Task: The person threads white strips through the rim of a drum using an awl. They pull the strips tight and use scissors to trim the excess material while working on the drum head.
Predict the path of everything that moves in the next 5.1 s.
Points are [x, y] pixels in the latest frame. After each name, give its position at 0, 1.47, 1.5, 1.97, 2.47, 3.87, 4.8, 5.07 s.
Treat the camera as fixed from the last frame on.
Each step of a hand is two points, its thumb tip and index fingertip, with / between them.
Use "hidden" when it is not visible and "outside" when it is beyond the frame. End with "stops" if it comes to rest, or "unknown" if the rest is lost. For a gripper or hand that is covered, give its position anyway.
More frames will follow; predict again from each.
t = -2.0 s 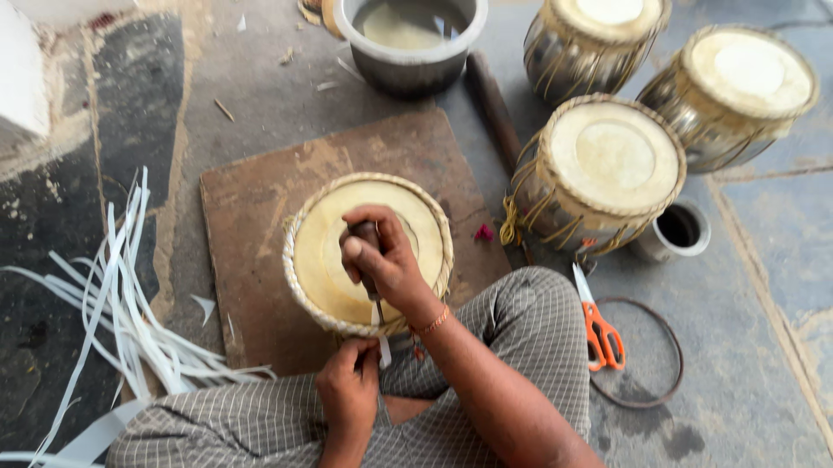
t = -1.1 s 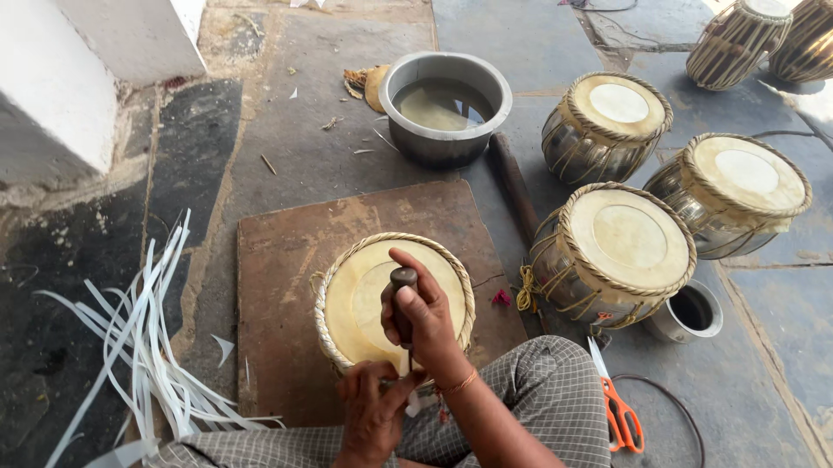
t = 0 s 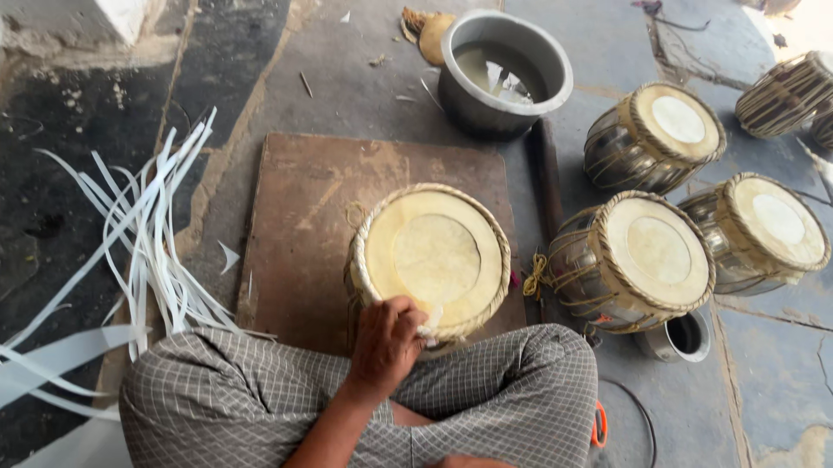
orange-handled scissors: [599, 423] [599, 423] [599, 423] [599, 423] [599, 423] [619, 418] [499, 457] [500, 456]
short white lacing strip: [431, 320] [443, 311] [445, 310] [447, 315] [447, 312] [436, 338] [453, 343] [455, 343]
left hand: [428, 341]/[424, 315] [436, 341]/[427, 327] [436, 341]/[428, 327] [434, 342]/[430, 326] [446, 336]/[435, 305] [442, 364]/[417, 336] [462, 371]/[463, 370] [465, 371]/[464, 370]

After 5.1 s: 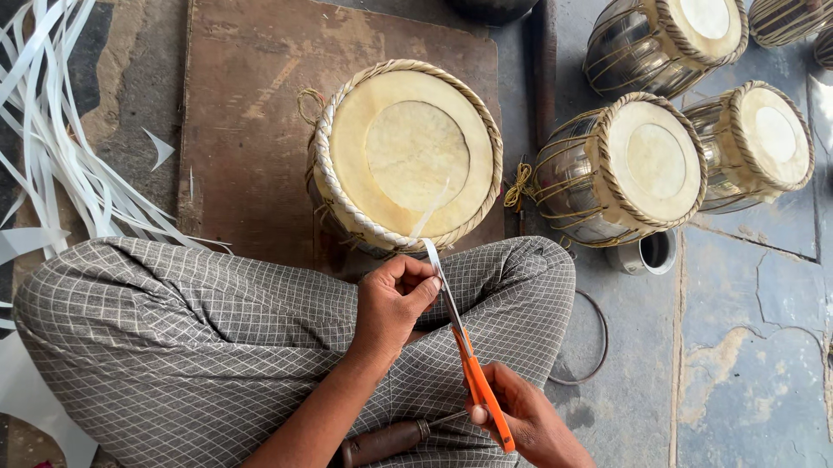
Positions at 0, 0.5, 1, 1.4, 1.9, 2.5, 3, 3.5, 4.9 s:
orange-handled scissors: [470, 361] [476, 362] [475, 363] [477, 363] [473, 363] [470, 360] [469, 359] [464, 355] [550, 365]
short white lacing strip: [429, 251] [430, 250] [430, 252] [429, 252] [430, 253] [431, 253] [429, 252] [439, 248] [424, 213]
left hand: [439, 281]/[438, 279] [443, 282]/[437, 282] [439, 282]/[435, 282] [442, 284]/[437, 284] [439, 283]/[434, 284] [439, 283]/[433, 286] [439, 287]/[430, 290] [439, 279]/[435, 282] [423, 213]/[420, 207]
right hand: [468, 400]/[471, 393] [469, 403]/[481, 397] [474, 407]/[475, 394] [469, 408]/[485, 399] [468, 411]/[484, 405] [460, 402]/[479, 398] [458, 398]/[474, 394] [451, 393]/[462, 388] [558, 330]/[561, 323]

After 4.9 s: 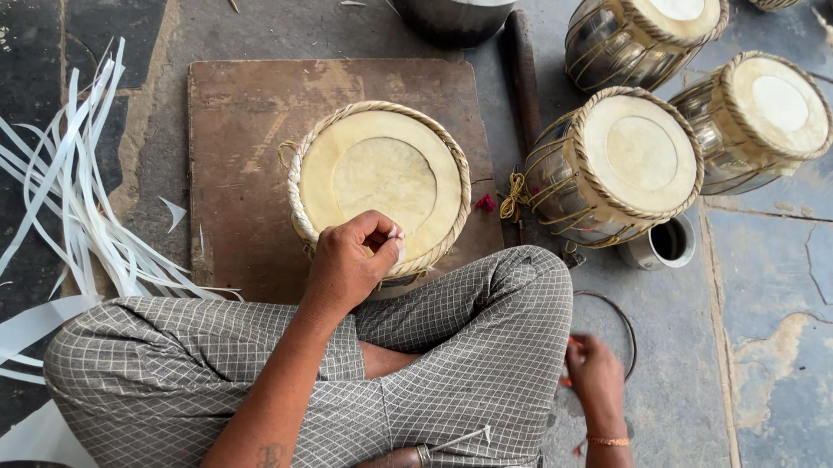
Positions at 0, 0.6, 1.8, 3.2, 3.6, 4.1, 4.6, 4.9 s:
wooden-handled awl: [414, 456] [414, 456] outside [517, 240] [480, 208] [442, 196] [427, 208] [501, 298]
orange-handled scissors: [568, 377] [573, 352] stops
left hand: [398, 240]/[395, 235] [398, 240]/[393, 237] [383, 271]/[379, 255] [305, 238]/[289, 263] [398, 297]/[393, 275] [418, 318]/[399, 275] [401, 303]/[391, 272] [404, 289]/[390, 274]
right hand: [572, 339]/[575, 331] [424, 244]/[423, 244] outside/[389, 440] [517, 254]/[594, 209] [509, 163]/[530, 138] [458, 155]/[481, 148] [423, 193]/[437, 178] [519, 312]/[495, 288]

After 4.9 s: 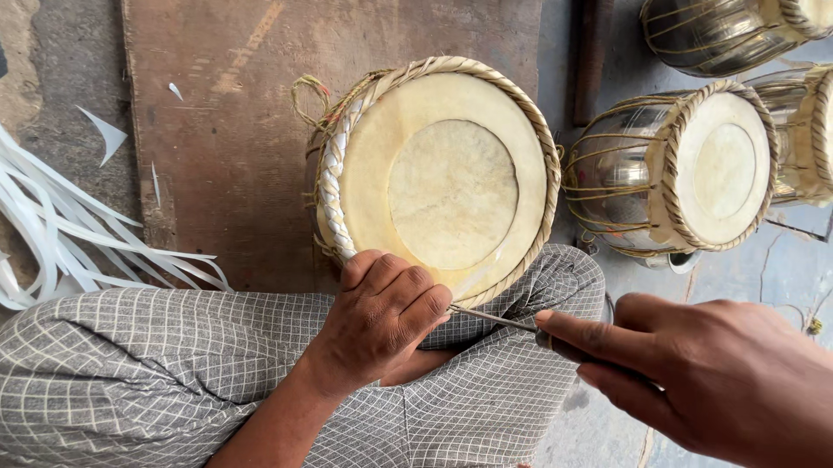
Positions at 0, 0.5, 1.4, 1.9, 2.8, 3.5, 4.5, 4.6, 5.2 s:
wooden-handled awl: [566, 342] [559, 280] [514, 361] [466, 336] [463, 348] [477, 370] [447, 316] stops
short white lacing strip: [471, 279] [471, 275] [462, 270] [466, 252] [476, 277] [476, 294] [455, 245] [454, 242] [448, 239]
left hand: [451, 310]/[443, 298] [451, 311]/[442, 306] [448, 315]/[447, 299] [447, 293]/[447, 282] [463, 276]/[462, 270] [462, 282]/[471, 272] [425, 256]/[415, 248] [415, 255]/[406, 249] [416, 247]/[406, 246]
right hand: [596, 376]/[556, 324] [569, 283]/[532, 268] [519, 399]/[520, 354] [467, 370]/[471, 314] [470, 272]/[452, 277] [467, 313]/[466, 297] [440, 346]/[436, 293] stops

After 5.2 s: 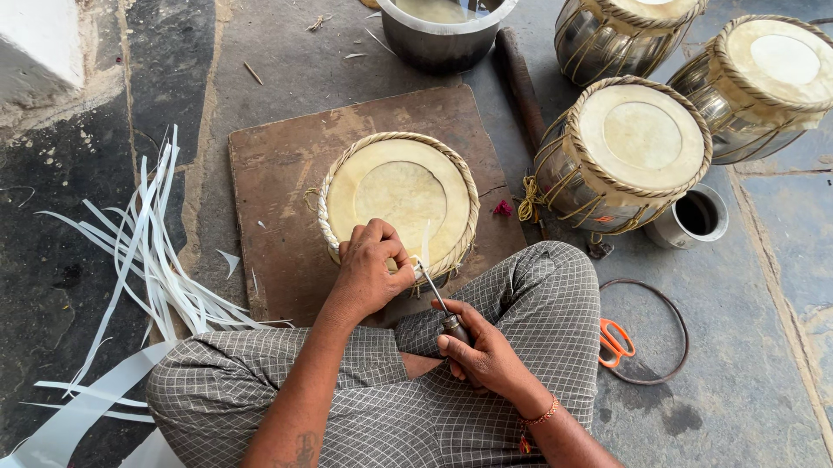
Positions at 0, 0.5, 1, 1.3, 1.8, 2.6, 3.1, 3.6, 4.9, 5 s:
wooden-handled awl: [453, 325] [462, 339] [483, 428] [495, 430] [495, 430] [488, 422] [552, 281] [464, 204] [415, 193] [452, 219]
short white lacing strip: [422, 255] [419, 264] [411, 299] [411, 291] [419, 303] [426, 282] stops
left hand: [407, 270]/[399, 271] [412, 272]/[408, 264] [410, 279]/[403, 266] [417, 268]/[411, 262] [416, 275]/[416, 273] [413, 291]/[410, 275] [431, 291]/[426, 279] [430, 292]/[426, 291] stops
right hand: [437, 340]/[434, 303] [457, 335]/[434, 318] [478, 430]/[477, 400] [420, 308]/[425, 322] [439, 313]/[437, 334] [490, 431]/[497, 392] [581, 263]/[574, 235] [483, 159]/[496, 146] [401, 187]/[406, 187] [460, 210]/[457, 223]

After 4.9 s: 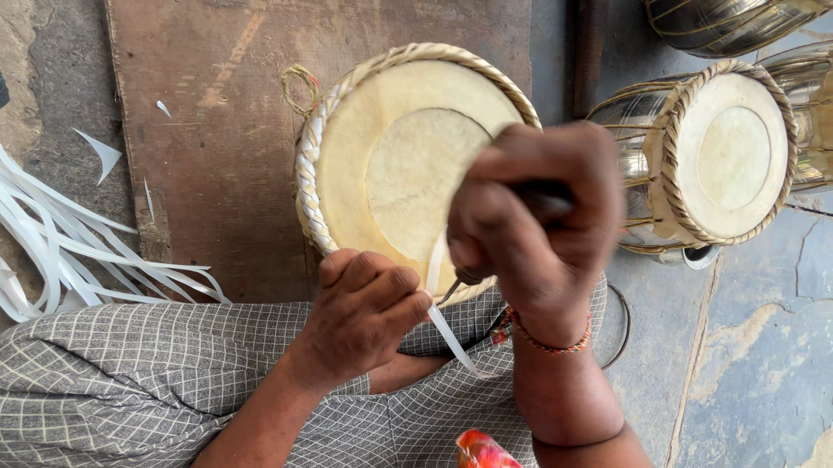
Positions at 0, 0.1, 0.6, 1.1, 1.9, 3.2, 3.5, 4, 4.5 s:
wooden-handled awl: [508, 227] [553, 287] [531, 391] [530, 376] [549, 309] [467, 355] [442, 367] [438, 340] [440, 353]
short white lacing strip: [436, 312] [436, 305] [436, 305] [438, 296] [436, 295] [443, 280] [441, 307] [446, 283] [456, 273]
left hand: [436, 316]/[422, 310] [437, 309]/[426, 306] [435, 311]/[427, 311] [438, 301]/[434, 299] [435, 301]/[432, 298] [443, 292]/[435, 288] [436, 313]/[435, 307] [448, 251]/[442, 243] [458, 272]/[471, 266]
right hand: [505, 230]/[500, 217] [607, 319]/[576, 316] [556, 443]/[555, 394] [542, 416]/[543, 370] [574, 320]/[548, 290] [492, 379]/[462, 338] [449, 395]/[429, 350] [422, 374]/[436, 321] [461, 274]/[452, 272]

